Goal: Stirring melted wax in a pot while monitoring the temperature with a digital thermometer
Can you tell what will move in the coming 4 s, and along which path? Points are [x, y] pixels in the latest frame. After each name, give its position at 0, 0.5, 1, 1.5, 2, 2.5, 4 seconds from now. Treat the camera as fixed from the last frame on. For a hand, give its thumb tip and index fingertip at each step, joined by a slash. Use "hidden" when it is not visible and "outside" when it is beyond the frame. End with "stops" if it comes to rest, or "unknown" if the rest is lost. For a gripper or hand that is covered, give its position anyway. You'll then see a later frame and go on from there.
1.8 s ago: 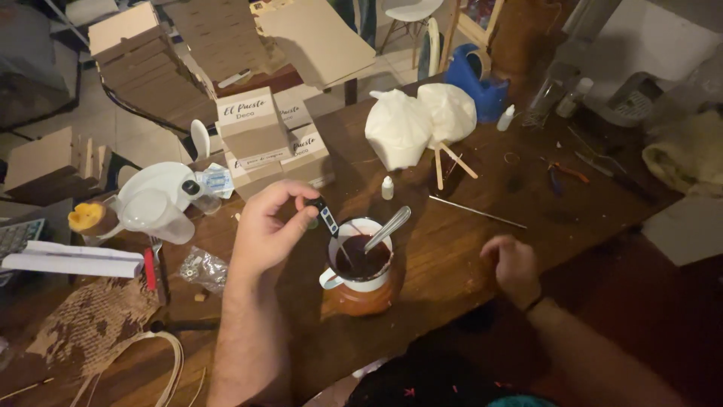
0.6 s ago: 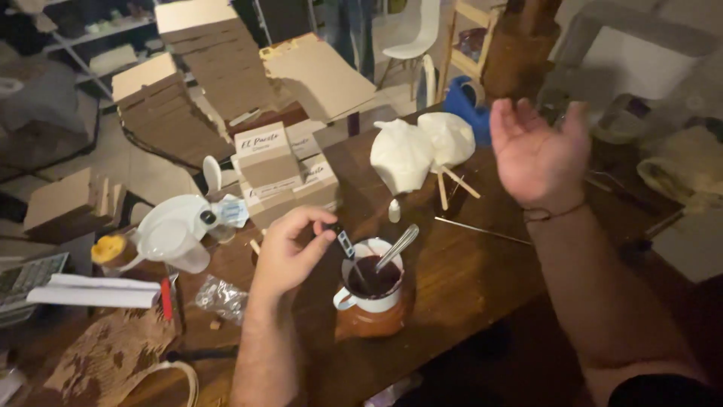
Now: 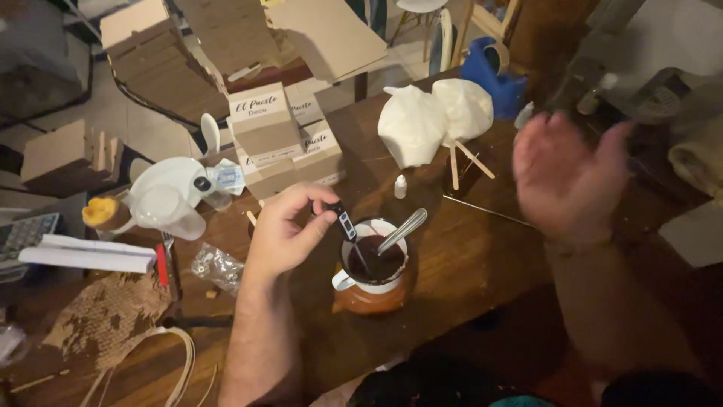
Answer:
metal spoon: [401, 232] [401, 232] [401, 232] [381, 242] [383, 236] [398, 240] [393, 238]
right hand: [621, 141]/[558, 137] [471, 285]/[471, 306] [451, 243]/[445, 241] [393, 237]/[386, 227] [398, 222]/[392, 226] [487, 112]/[458, 109] [408, 226]/[400, 233]

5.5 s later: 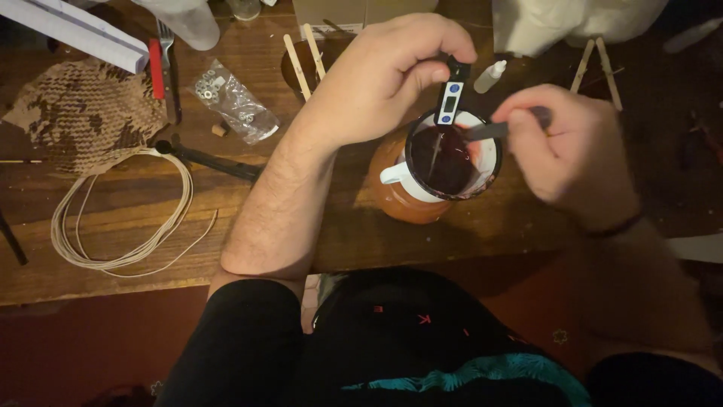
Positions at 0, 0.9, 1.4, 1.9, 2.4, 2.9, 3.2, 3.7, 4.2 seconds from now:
metal spoon: [490, 131] [475, 133] [475, 151] [486, 150] [493, 137] [481, 128] [498, 140] [496, 128] [480, 131]
right hand: [518, 115]/[498, 125] [505, 114]/[484, 124] [503, 121]/[479, 134] [506, 122]/[483, 138] [516, 116]/[494, 132] [513, 111]/[488, 122] [519, 116]/[494, 130] [518, 111]/[495, 122] [507, 111]/[486, 123]

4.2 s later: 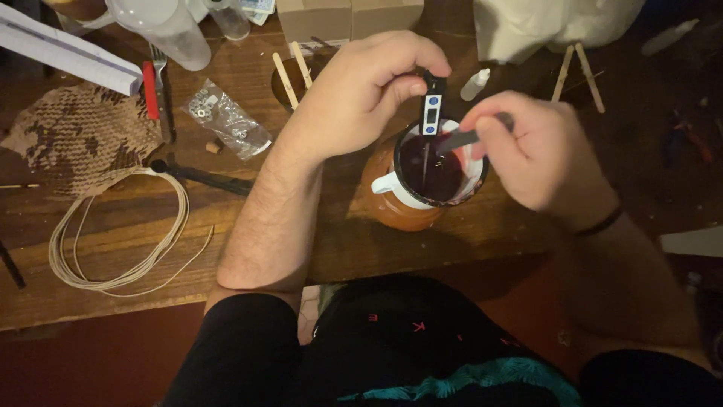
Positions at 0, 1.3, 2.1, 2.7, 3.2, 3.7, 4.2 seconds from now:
metal spoon: [463, 139] [460, 151] [461, 149] [482, 149] [469, 136] [460, 149] [465, 157]

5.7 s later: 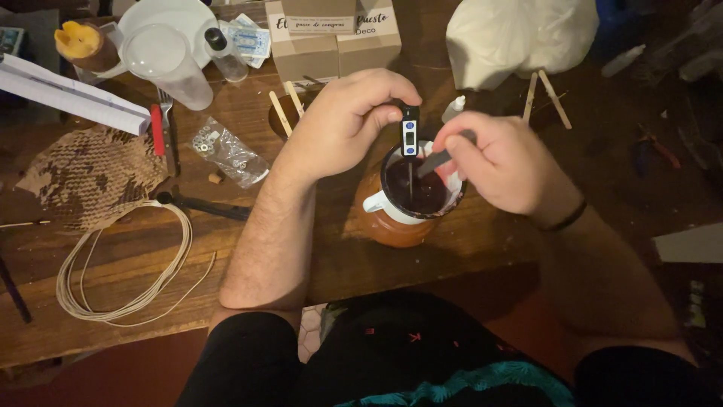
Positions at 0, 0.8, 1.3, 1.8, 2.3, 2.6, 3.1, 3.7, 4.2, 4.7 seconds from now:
metal spoon: [436, 159] [442, 153] [437, 160] [442, 174] [458, 164] [447, 173] [457, 167] [439, 161] [451, 170] [457, 159]

